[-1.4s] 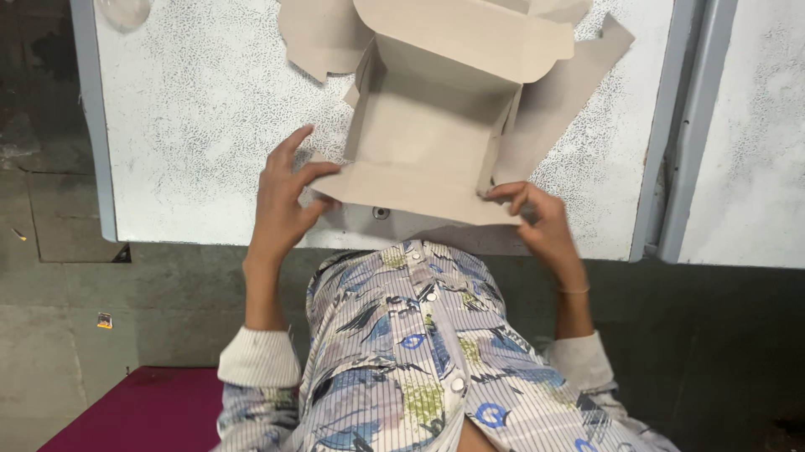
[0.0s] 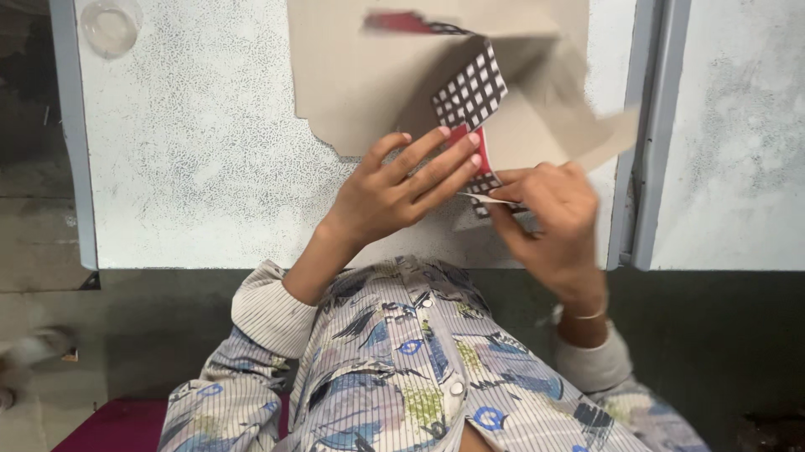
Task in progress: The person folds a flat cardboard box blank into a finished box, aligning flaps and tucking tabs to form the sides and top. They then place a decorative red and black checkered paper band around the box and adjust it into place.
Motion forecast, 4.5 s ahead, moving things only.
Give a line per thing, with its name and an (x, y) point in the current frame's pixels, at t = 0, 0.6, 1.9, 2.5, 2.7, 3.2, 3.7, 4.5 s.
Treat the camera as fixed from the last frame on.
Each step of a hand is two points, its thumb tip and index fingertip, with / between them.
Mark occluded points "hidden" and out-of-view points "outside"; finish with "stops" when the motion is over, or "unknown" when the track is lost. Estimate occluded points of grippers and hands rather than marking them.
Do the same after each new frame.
red and black checkered cardboard box: (484, 119) (428, 92) (425, 82) (435, 104) (434, 107) (419, 118) (401, 102) (426, 101)
left hand: (448, 181)/(474, 160) (418, 171)/(422, 163) unknown
right hand: (496, 205)/(504, 200) (454, 175)/(456, 169) (483, 22)/(475, 3) (492, 15)/(478, 17) (487, 30)/(472, 27) (483, 56)/(466, 38) (497, 98)/(489, 83) (548, 61)/(546, 33)

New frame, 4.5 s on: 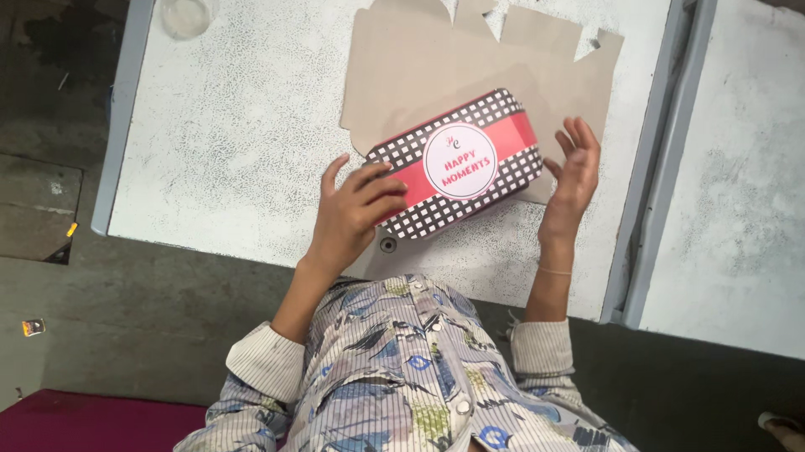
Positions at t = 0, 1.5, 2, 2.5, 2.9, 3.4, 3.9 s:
red and black checkered cardboard box: (455, 163) (455, 164) (451, 154) (447, 158) (447, 158) (436, 149) (435, 141)
left hand: (389, 205)/(398, 205) (402, 214)/(374, 165) (392, 205)/(373, 160) (387, 204)/(394, 173) (384, 201)/(390, 171) (351, 177)/(366, 146) (451, 211)/(455, 171)
right hand: (569, 151)/(567, 124) (510, 205)/(518, 171) (491, 206)/(512, 161) (482, 210)/(507, 162) (493, 206)/(512, 168) (476, 215)/(521, 169) (471, 217)/(494, 173)

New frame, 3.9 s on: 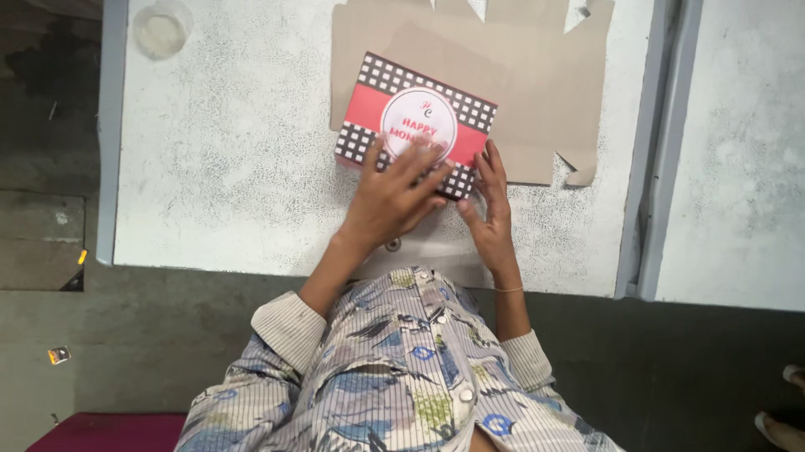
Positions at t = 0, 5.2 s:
red and black checkered cardboard box: (416, 127) outside
right hand: (460, 201)/(479, 154) (412, 170)/(426, 133)

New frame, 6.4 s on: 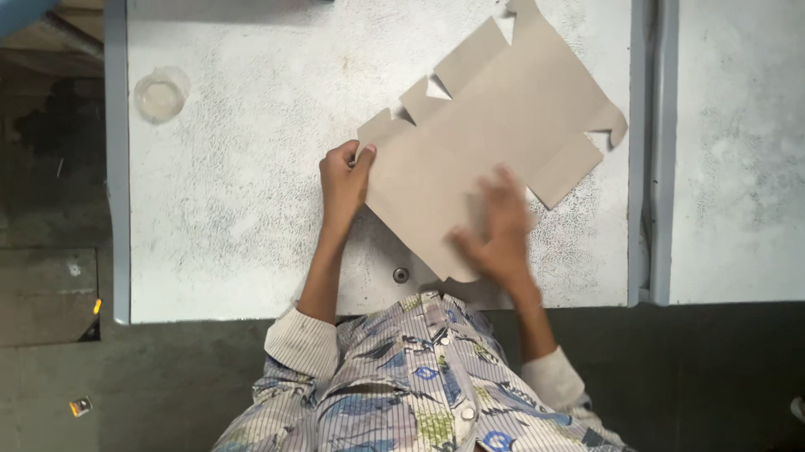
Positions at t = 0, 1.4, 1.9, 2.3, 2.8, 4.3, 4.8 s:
flat cardboard box blank: (488, 148) (494, 206) (481, 214) (566, 201) (477, 212) (501, 208) (482, 169)
left hand: (372, 146)/(366, 168) (466, 207)/(460, 193) (465, 188)/(446, 190) (294, 154)/(268, 125) (453, 213)/(445, 203) (484, 214)/(483, 220) (489, 222)/(473, 203)
right hand: (455, 229)/(488, 176) (477, 189)/(484, 183) (524, 183)/(541, 200) (693, 203)/(688, 215) (567, 199)/(578, 223) (497, 192)/(622, 170) (526, 195)/(530, 204)

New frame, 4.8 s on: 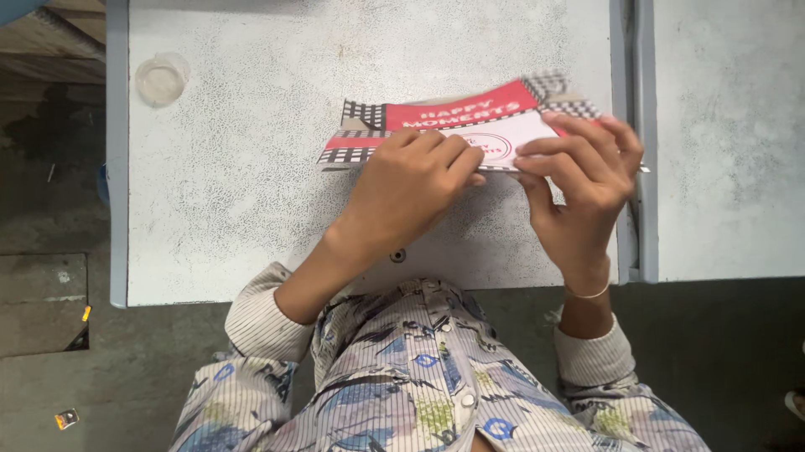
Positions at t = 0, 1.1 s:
flat cardboard box blank: (472, 129) (427, 198)
left hand: (479, 180)/(463, 162) (437, 176)/(404, 178)
right hand: (514, 155)/(518, 162) (482, 184)/(498, 191)

